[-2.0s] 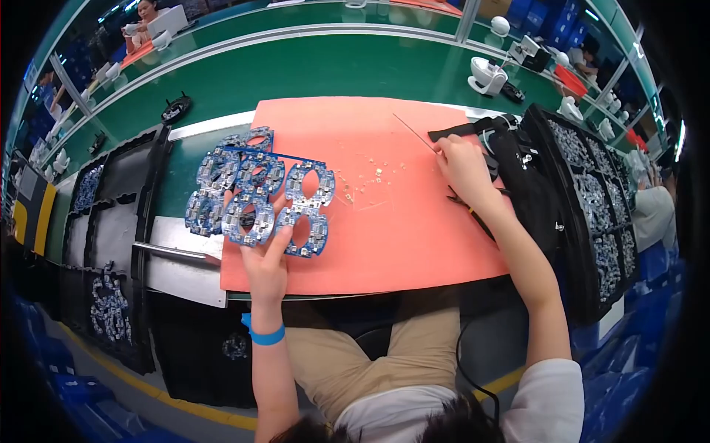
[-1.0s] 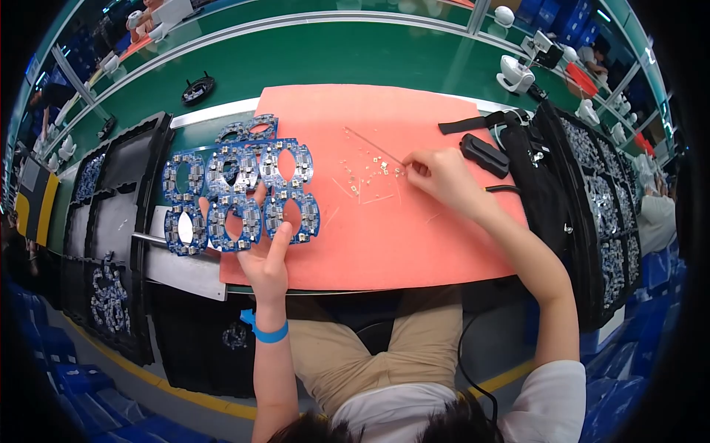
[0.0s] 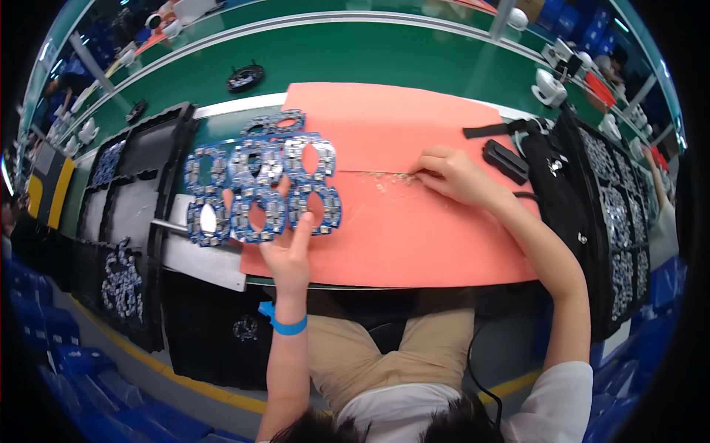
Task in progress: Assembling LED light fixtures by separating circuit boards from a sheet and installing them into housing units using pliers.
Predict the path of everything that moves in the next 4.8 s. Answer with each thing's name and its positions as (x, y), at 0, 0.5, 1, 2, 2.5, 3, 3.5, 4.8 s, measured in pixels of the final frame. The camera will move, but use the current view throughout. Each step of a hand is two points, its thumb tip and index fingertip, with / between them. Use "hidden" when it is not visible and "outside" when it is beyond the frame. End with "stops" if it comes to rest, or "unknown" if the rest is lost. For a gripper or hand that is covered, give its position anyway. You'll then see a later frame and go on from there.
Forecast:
blue circuit board panel: (263, 188) (261, 188) (268, 193) (273, 186) (275, 194) (276, 199) (272, 207) (258, 214)
thin blue circuit board strip: (377, 173) (456, 187) (417, 176) (408, 160) (411, 168) (407, 189) (393, 161) (447, 233)
pile of small scraps: (393, 179) (399, 182) (399, 182) (399, 182) (399, 182) (394, 187) (397, 196) (397, 196)
left hand: (309, 217)/(267, 183) (304, 217)/(261, 183) (310, 217)/(278, 184) (321, 211)/(260, 174) (318, 218)/(268, 182) (324, 227)/(262, 190) (319, 229)/(289, 200) (292, 237)/(256, 213)
right hand: (422, 177)/(416, 170) (476, 223)/(478, 214) (447, 206)/(446, 197) (439, 185)/(436, 178) (444, 195)/(440, 187) (448, 210)/(445, 203) (430, 181)/(426, 173) (450, 265)/(452, 250)

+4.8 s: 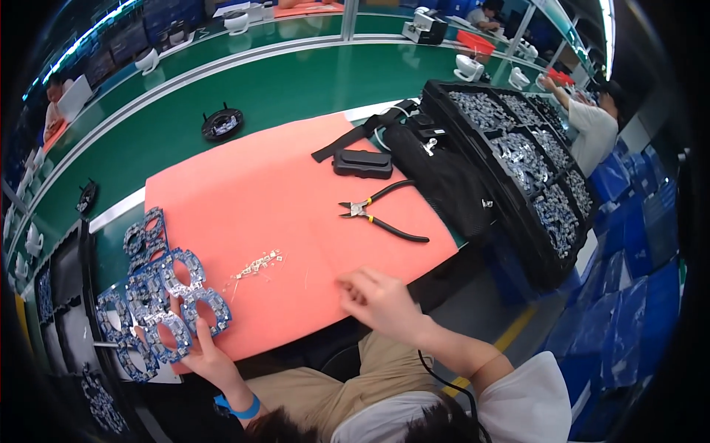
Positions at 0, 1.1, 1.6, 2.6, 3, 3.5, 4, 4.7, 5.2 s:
blue circuit board panel: (161, 311) (161, 319) (158, 332) (161, 332) stops
thin blue circuit board strip: (330, 267) (265, 260) (248, 271) (278, 251) (271, 281) (275, 296) (273, 305) (284, 319) (284, 321)
pile of small scraps: (259, 266) (253, 273) (252, 277) (269, 279) (268, 293) (267, 308) (270, 314) (273, 329) (275, 331)
left hand: (196, 322)/(160, 311) (204, 320)/(158, 312) (198, 329)/(150, 331) (197, 330)/(149, 333) unknown
right hand: (346, 296)/(342, 282) (310, 261)/(298, 253) (280, 253)/(271, 250) (308, 242)/(295, 242) (320, 270)/(305, 267) (321, 293)/(307, 287) (319, 290)/(304, 288) (331, 310)/(317, 309) (332, 308)/(316, 308)

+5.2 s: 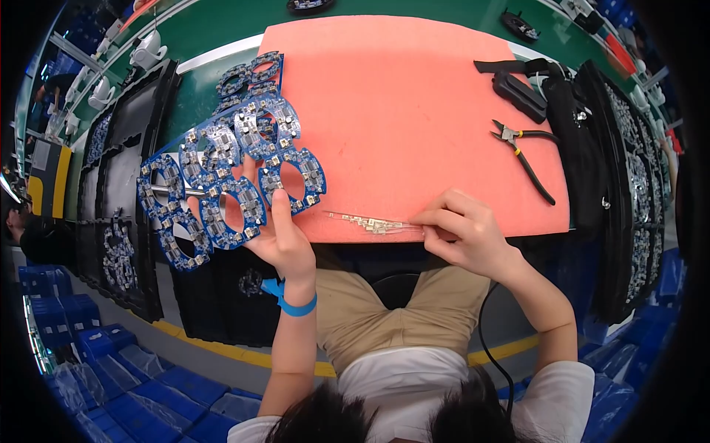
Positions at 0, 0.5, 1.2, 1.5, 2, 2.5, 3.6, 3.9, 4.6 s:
blue circuit board panel: (229, 182) (229, 180) (229, 179) (229, 181) (227, 174) (227, 184) (223, 175) (228, 179) (250, 165)
thin blue circuit board strip: (375, 219) (376, 237) (379, 237) (380, 240) (405, 186) (405, 186) (405, 186) (405, 186) (385, 217)
pile of small scraps: (377, 226) (376, 242) (371, 238) hidden hidden hidden hidden hidden hidden
right hand: (433, 227)/(419, 220) (433, 239)/(419, 233) (440, 236)/(426, 230) (439, 240)/(425, 236) (417, 303)/(405, 297) (393, 315)/(367, 276) (412, 243)/(417, 224) (403, 292)/(397, 285) (454, 223)/(456, 218)

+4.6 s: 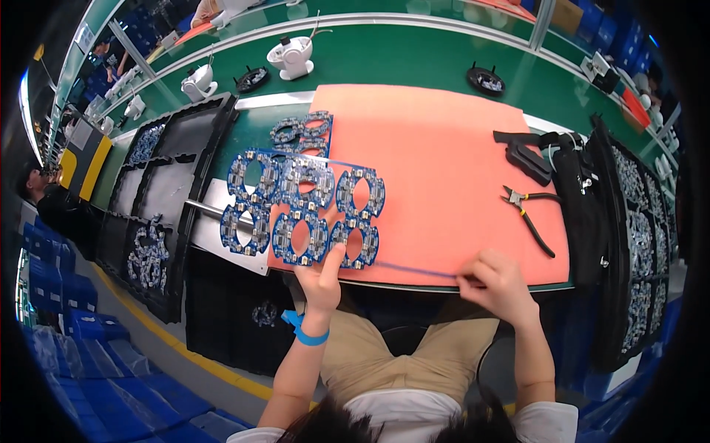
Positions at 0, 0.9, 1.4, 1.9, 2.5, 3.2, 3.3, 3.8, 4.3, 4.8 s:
blue circuit board panel: (302, 208) (381, 267) (245, 155) (215, 173) (213, 178) (212, 171) (210, 170) (206, 175) hidden hidden
figure-eight blue circuit board pair: hidden hidden hidden hidden hidden hidden hidden hidden (206, 142) (237, 156)
figure-eight blue circuit board pair: hidden hidden hidden hidden hidden hidden hidden hidden (237, 156) (339, 132)
figure-eight blue circuit board pair: hidden hidden hidden hidden hidden hidden hidden hidden (262, 179) (394, 148)
left hand: (340, 245)/(320, 214) (336, 315)/(369, 261) (181, 176)/(182, 161) (177, 141)/(172, 153) (176, 142)/(170, 149) (174, 135)/(165, 143) (175, 135)/(166, 142) (170, 138)/(163, 145) (218, 138)/(193, 144) (242, 147)/(218, 132)
right hand: (465, 279)/(468, 274) (429, 196)/(428, 164) (309, 133)/(306, 138) (248, 193)/(257, 180) (242, 201)/(257, 191) (238, 196)/(253, 186) (238, 196)/(253, 186) (184, 165)/(193, 113) (239, 106)/(257, 103) (365, 103)/(379, 96)

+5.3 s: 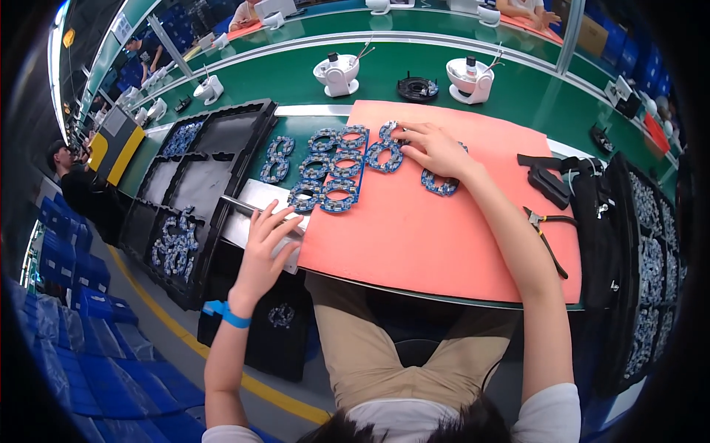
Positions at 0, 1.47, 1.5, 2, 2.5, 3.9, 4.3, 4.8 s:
black and yellow cutting pliers: (544, 225) (544, 225) (544, 225) (544, 225) (552, 234) (485, 202) (522, 232) (509, 193)
white round housing with wires: (470, 80) (496, 94) (493, 105) (446, 224) (446, 224) (446, 224) (446, 224) (458, 159)
left hand: (294, 243)/(299, 219) (404, 329)/(407, 318) (401, 331)/(405, 322) (402, 319)/(405, 305) (425, 207)/(441, 192) (431, 203)/(451, 201) (391, 196)/(402, 188) (375, 224)/(385, 218)
right hand: (403, 150)/(396, 137) (512, 123)/(526, 98) (512, 138)/(523, 110) (517, 266)/(534, 207) (549, 240)/(555, 229) (497, 185)/(502, 180) (512, 236)/(501, 209) (483, 205)/(483, 186)

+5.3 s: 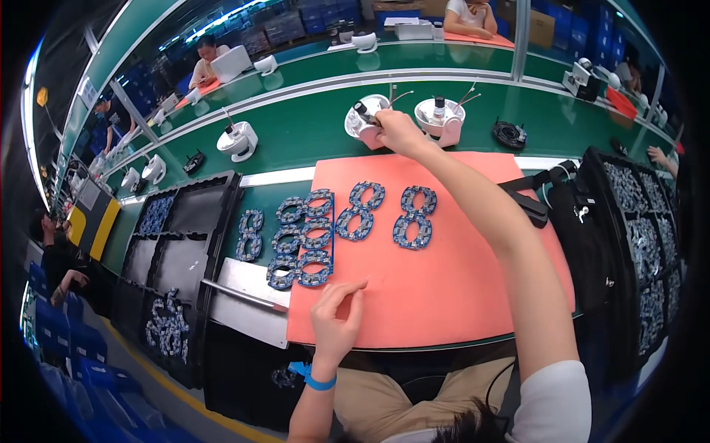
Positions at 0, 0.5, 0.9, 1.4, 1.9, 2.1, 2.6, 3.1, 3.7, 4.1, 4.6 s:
black and yellow cutting pliers: (375, 122) (463, 115) (495, 112) (516, 270) (530, 328) (539, 337) (546, 344) (580, 289) (534, 230) (528, 224) (552, 235)
white round housing with wires: (368, 121) (402, 120) stops
white round housing with wires: (440, 120) (448, 122) (478, 113) (480, 237) stops
left hand: (359, 293)/(365, 283) (387, 364)/(397, 360) (420, 350)/(415, 337) (415, 371)/(416, 363) (504, 369)/(494, 337) (506, 383)/(504, 370) (505, 403)/(505, 388) (486, 379)/(490, 369) (471, 202)/(484, 199) (476, 202)/(487, 200) (436, 215)/(444, 210)
right hand: (381, 133)/(382, 125) (463, 130)/(461, 112) (486, 127)/(495, 116) (502, 275)/(504, 255) (500, 324)/(541, 273) (513, 339)/(561, 272) (533, 401)/(514, 307) (534, 318)/(543, 306) (547, 246)/(552, 215) (544, 236)/(547, 207) (546, 248)/(551, 232)

